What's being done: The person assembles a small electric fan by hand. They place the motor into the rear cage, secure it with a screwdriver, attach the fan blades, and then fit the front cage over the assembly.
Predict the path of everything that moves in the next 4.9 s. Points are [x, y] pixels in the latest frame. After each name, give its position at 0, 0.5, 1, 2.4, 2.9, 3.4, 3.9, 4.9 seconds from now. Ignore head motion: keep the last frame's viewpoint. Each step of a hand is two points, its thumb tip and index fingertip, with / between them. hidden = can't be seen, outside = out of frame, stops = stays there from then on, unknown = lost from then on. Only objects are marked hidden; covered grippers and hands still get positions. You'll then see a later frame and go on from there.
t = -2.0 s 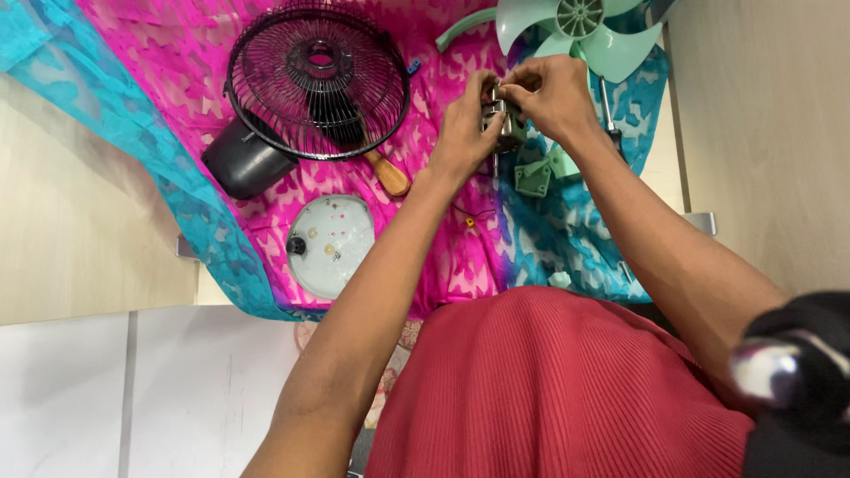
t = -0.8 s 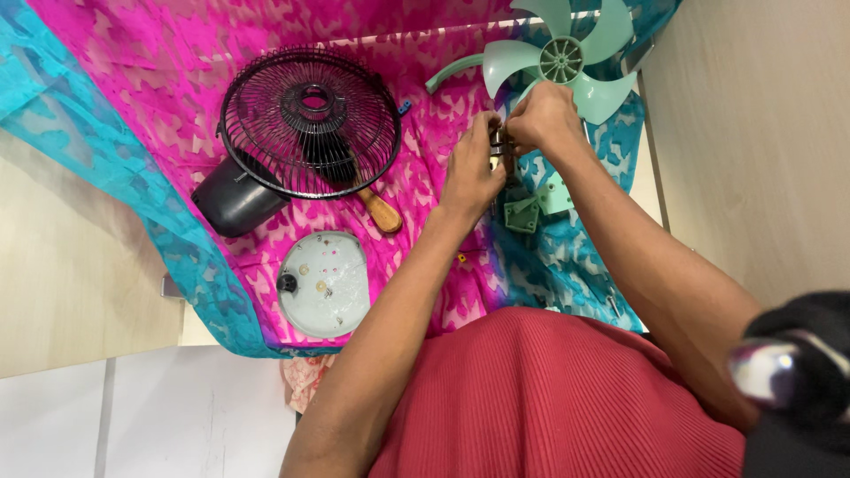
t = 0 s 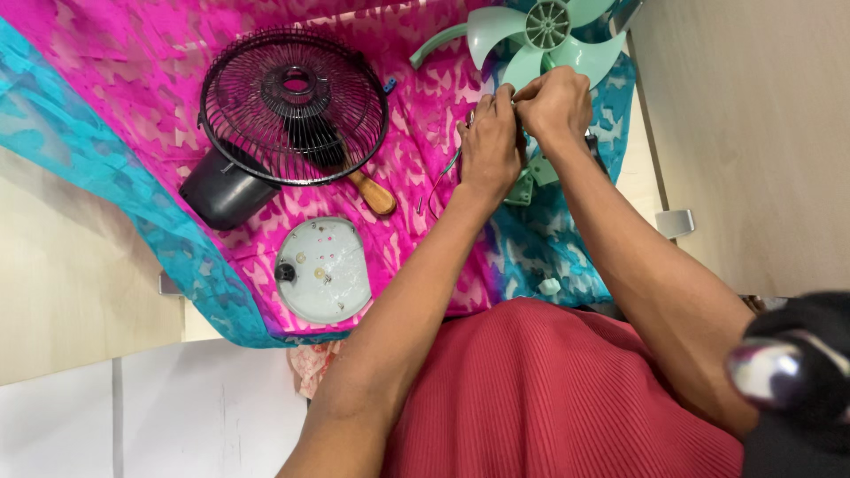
right hand: [518, 101]/[518, 96] [534, 103]/[526, 85] [575, 112]/[572, 96] [536, 98]/[540, 96] [523, 104]/[519, 100] [523, 105]/[523, 111] [516, 112]/[532, 121] [541, 68]/[535, 74]

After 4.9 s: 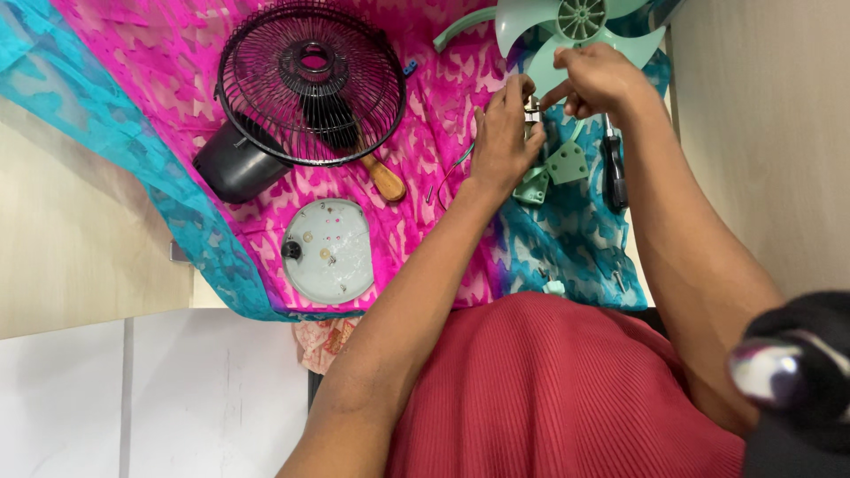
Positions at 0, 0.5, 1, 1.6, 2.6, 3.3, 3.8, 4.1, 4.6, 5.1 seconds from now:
right hand: [564, 55]/[557, 61] [580, 12]/[559, 21] outside/[584, 7] [575, 16]/[568, 25] [572, 39]/[570, 37] [547, 83]/[551, 85] [556, 72]/[560, 77] [555, 56]/[558, 60] [541, 104]/[561, 75] [543, 89]/[560, 76]

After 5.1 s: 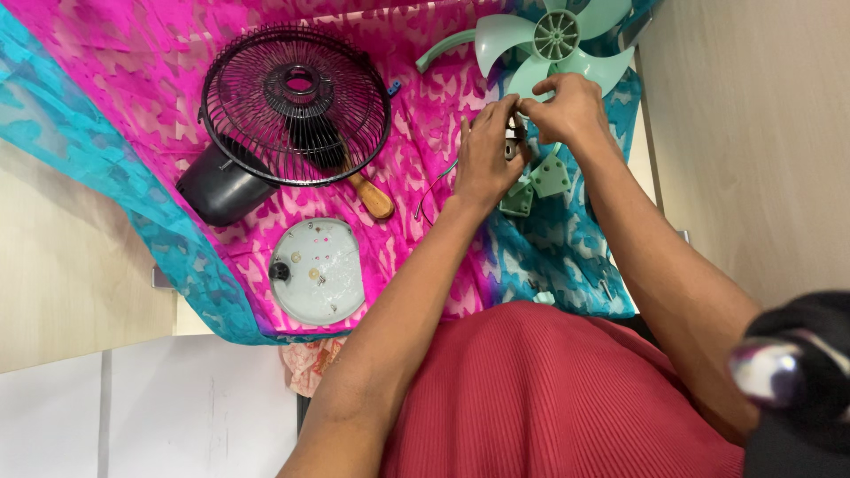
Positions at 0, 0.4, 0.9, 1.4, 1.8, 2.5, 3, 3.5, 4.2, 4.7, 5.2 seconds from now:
black-handled screwdriver: [588, 202] [588, 202] [592, 156] [608, 164] [557, 206] [546, 207] [544, 206] [546, 203] [543, 205] [546, 207] [558, 183]
left hand: [522, 145]/[514, 96] [519, 150]/[521, 103] [520, 147]/[524, 123] [517, 147]/[519, 126] [510, 142]/[518, 120] [514, 140]/[518, 121] [514, 139]/[518, 120] [514, 141]/[523, 118] [514, 140]/[523, 119] [515, 140]/[522, 120] [506, 125]/[504, 104]
right hand: [525, 103]/[541, 90] [554, 80]/[553, 80] [585, 164]/[605, 173] [595, 184]/[621, 186] [554, 231]/[567, 218] [543, 231]/[555, 218] [543, 232]/[552, 226] [540, 224]/[549, 218] [535, 222]/[540, 229] [539, 221]/[544, 232] [556, 209]/[575, 191]

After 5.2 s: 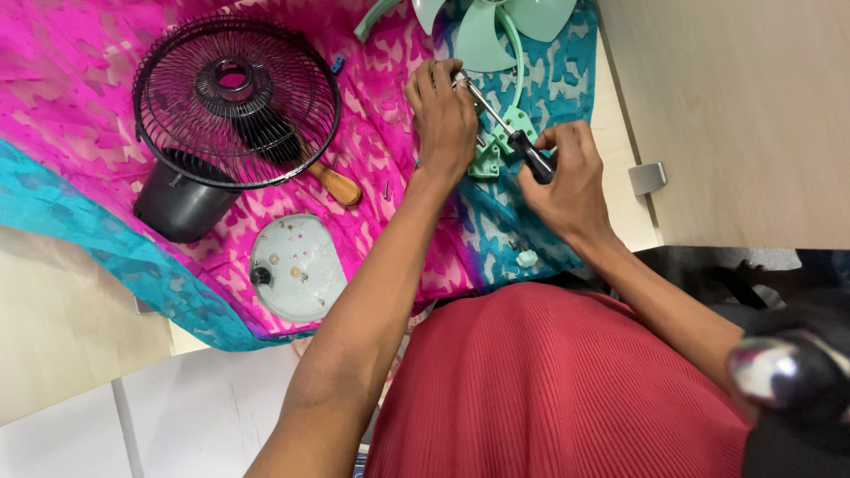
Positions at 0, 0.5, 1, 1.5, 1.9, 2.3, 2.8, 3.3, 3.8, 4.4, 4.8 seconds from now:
round metal fan motor: [465, 96] [466, 96] [459, 83] [432, 72] [427, 72] [430, 71] [436, 75] [438, 70] [438, 72] [440, 71] [458, 83]
black-handled screwdriver: [514, 137] [521, 113] [513, 65] [466, 18] [447, 3] outside outside outside outside [462, 1] [483, 8]
left hand: [462, 85]/[455, 63] [454, 82]/[448, 57] [435, 63]/[433, 48] [398, 43]/[400, 32] [388, 42]/[395, 41] [394, 43]/[385, 52] [404, 41]/[402, 41] [405, 40]/[403, 39] [404, 40]/[389, 26] [424, 50]/[418, 40] [464, 77]/[441, 46]
right hand: [526, 164]/[542, 142] [561, 98]/[555, 123] [546, 69]/[562, 51] outside outside outside outside outside outside outside outside

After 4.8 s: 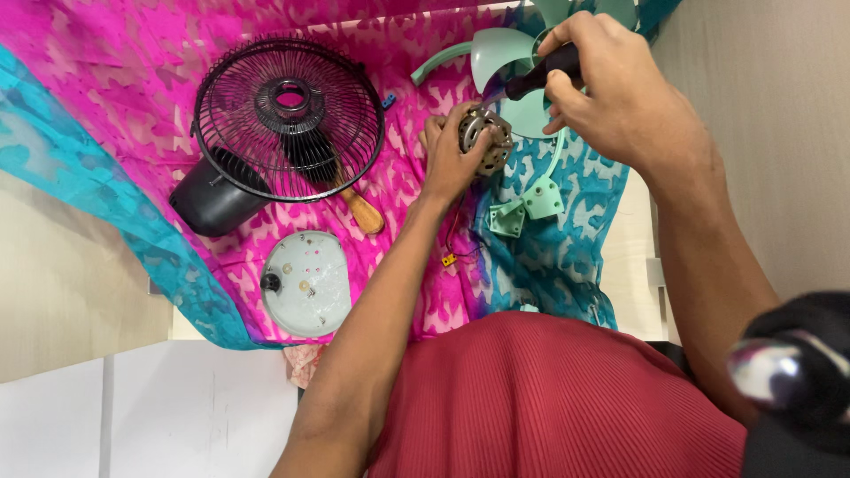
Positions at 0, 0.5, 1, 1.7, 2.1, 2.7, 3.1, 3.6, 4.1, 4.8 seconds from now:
black-handled screwdriver: [518, 88] [544, 108] [530, 127] [539, 123] [538, 117] [535, 123] [540, 120] [540, 134] [521, 133] [542, 128]
left hand: [491, 136]/[474, 105] [499, 139]/[486, 105] [495, 133]/[482, 103] [498, 133]/[486, 102] [499, 132]/[487, 102] [500, 140]/[491, 108] [500, 142]/[488, 110] [503, 144]/[490, 110] [509, 143]/[486, 123] [513, 141]/[488, 122]
right hand: [556, 70]/[557, 49] [588, 107]/[586, 87] [565, 132]/[571, 134] [569, 138]/[580, 118] [565, 140]/[568, 105] [551, 130]/[550, 102] [568, 104]/[562, 119] [551, 148]/[551, 122] [531, 143]/[529, 120] [561, 132]/[595, 110]

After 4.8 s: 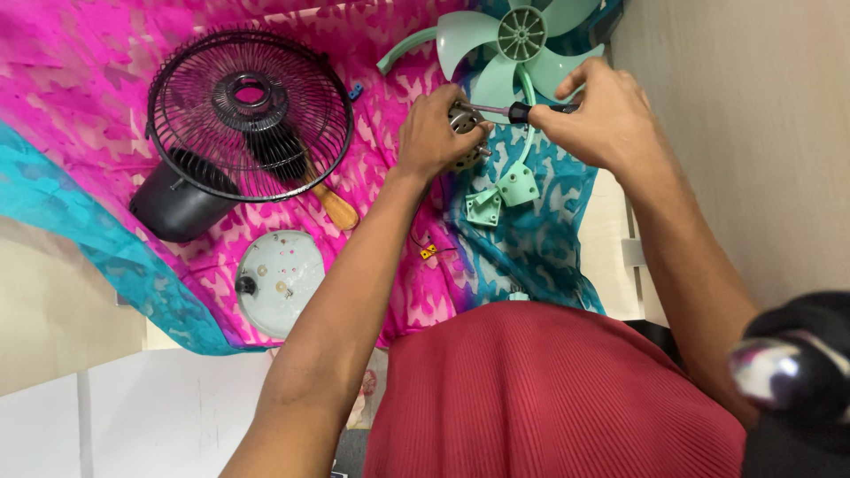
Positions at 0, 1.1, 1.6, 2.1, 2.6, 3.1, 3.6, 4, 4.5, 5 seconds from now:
black-handled screwdriver: [518, 113] [505, 115] [513, 112] [509, 121] [497, 119] [509, 122] [504, 124] stops
right hand: [537, 115]/[570, 92] [524, 113]/[527, 111] [530, 119]/[546, 85] [526, 129]/[527, 111] [516, 126]/[513, 116] [522, 142]/[521, 110] [515, 148]/[514, 115] [515, 148]/[515, 116] [520, 138]/[519, 113] [517, 135]/[517, 121]

